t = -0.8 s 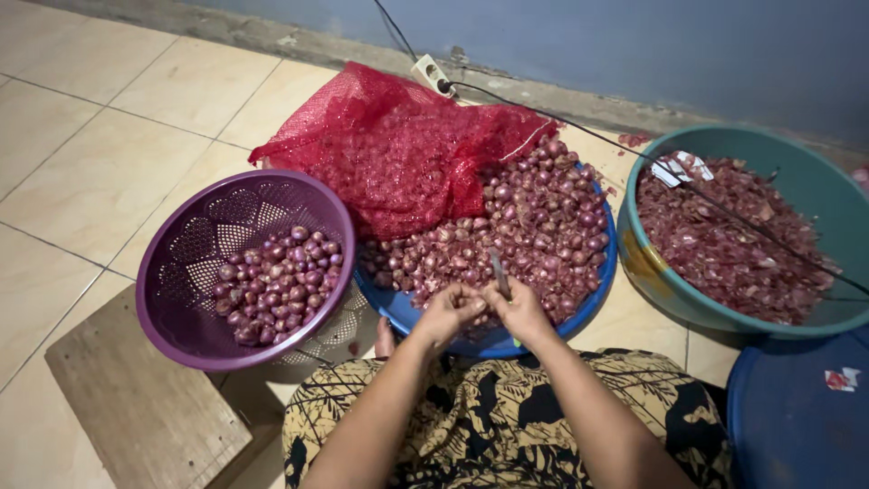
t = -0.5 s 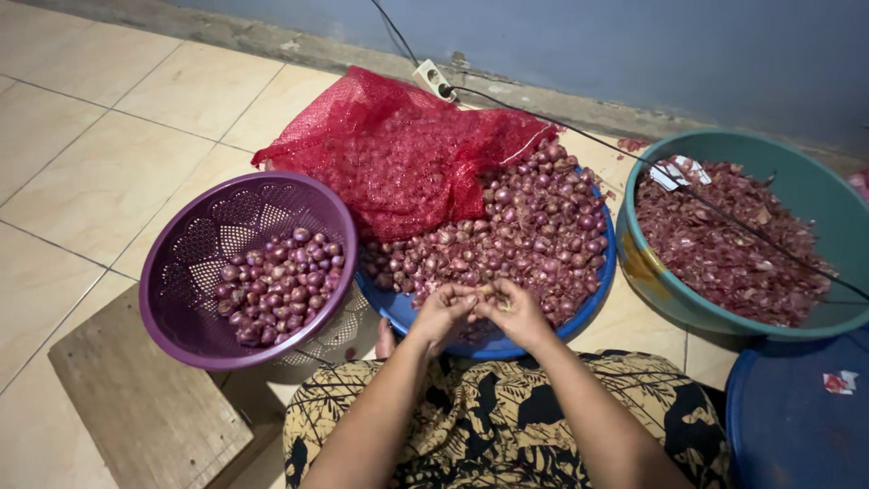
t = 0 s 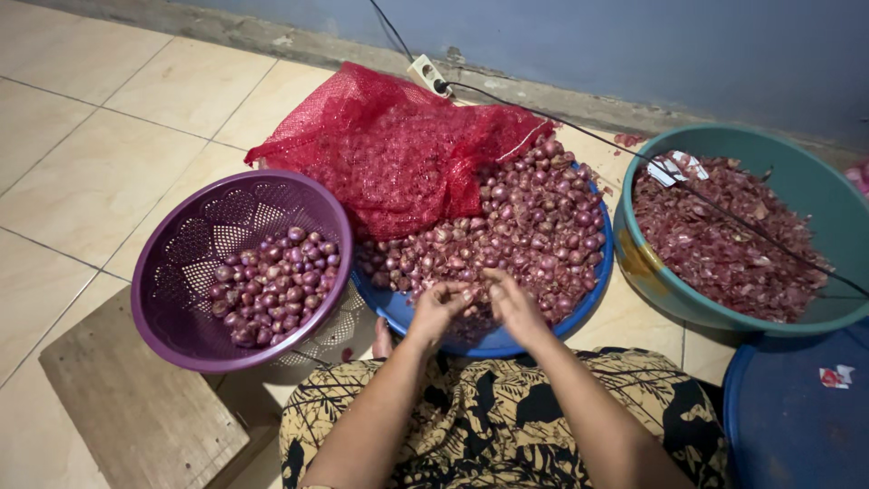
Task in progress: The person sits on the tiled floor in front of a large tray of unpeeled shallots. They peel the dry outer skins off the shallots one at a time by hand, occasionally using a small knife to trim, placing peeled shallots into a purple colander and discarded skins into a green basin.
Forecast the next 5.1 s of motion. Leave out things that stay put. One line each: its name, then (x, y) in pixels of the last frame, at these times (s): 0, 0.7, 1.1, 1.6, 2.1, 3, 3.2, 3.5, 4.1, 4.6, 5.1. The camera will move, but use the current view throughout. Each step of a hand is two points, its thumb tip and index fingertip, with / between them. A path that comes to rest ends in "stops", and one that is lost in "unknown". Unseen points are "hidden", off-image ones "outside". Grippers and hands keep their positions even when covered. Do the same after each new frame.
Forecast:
small green-handled knife: hidden hidden hidden hidden hidden (514, 330) (510, 322) (516, 313) (501, 287) stops
small purple shallot: (470, 291) (475, 294) (470, 284) (473, 293) (471, 286) (472, 284) (471, 283) (439, 281) hidden hidden hidden
small reddish shallot: hidden hidden hidden hidden hidden hidden hidden hidden hidden (418, 281) (460, 275)
left hand: (468, 295)/(468, 288) (478, 300)/(475, 291) (464, 289)/(458, 278) (473, 299)/(463, 286) (470, 298)/(461, 278) (471, 299)/(469, 276) (470, 292)/(465, 270) (436, 266)/(439, 256) (447, 318)/(443, 309) (424, 289)/(427, 284) (458, 273)/(462, 264)

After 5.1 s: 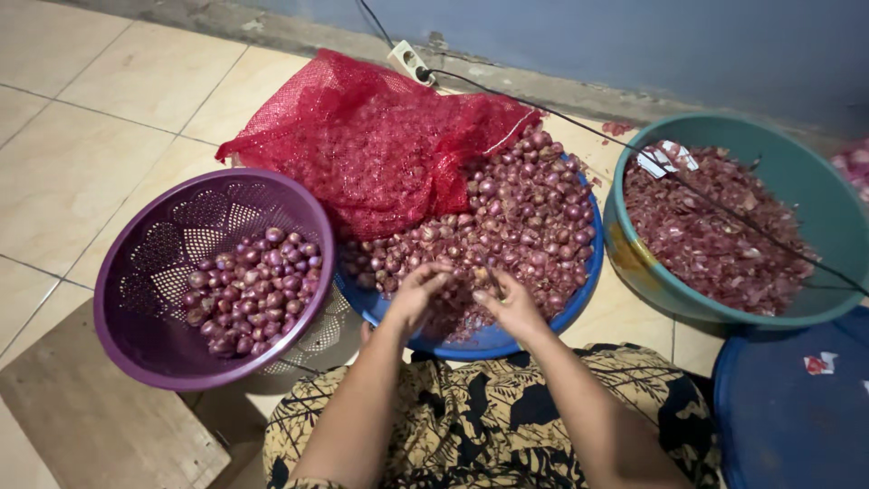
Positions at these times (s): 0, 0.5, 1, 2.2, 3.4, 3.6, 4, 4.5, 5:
small reddish shallot: (449, 276) (466, 280) (480, 289) (478, 287) (469, 281) (472, 288) (467, 288) (449, 284) hidden
left hand: (447, 274)/(450, 265) (462, 282)/(458, 277) (481, 298)/(479, 287) (486, 306)/(477, 292) (463, 287)/(468, 287) (467, 290)/(475, 293) (461, 286)/(471, 286) (451, 280)/(459, 275) (381, 255)/(367, 235)
right hand: (475, 296)/(476, 275) (472, 295)/(476, 276) (485, 278)/(484, 276) (485, 284)/(483, 276) (479, 297)/(473, 282) (480, 293)/(476, 285) (484, 296)/(475, 280) (494, 286)/(491, 270) (483, 293)/(489, 283)

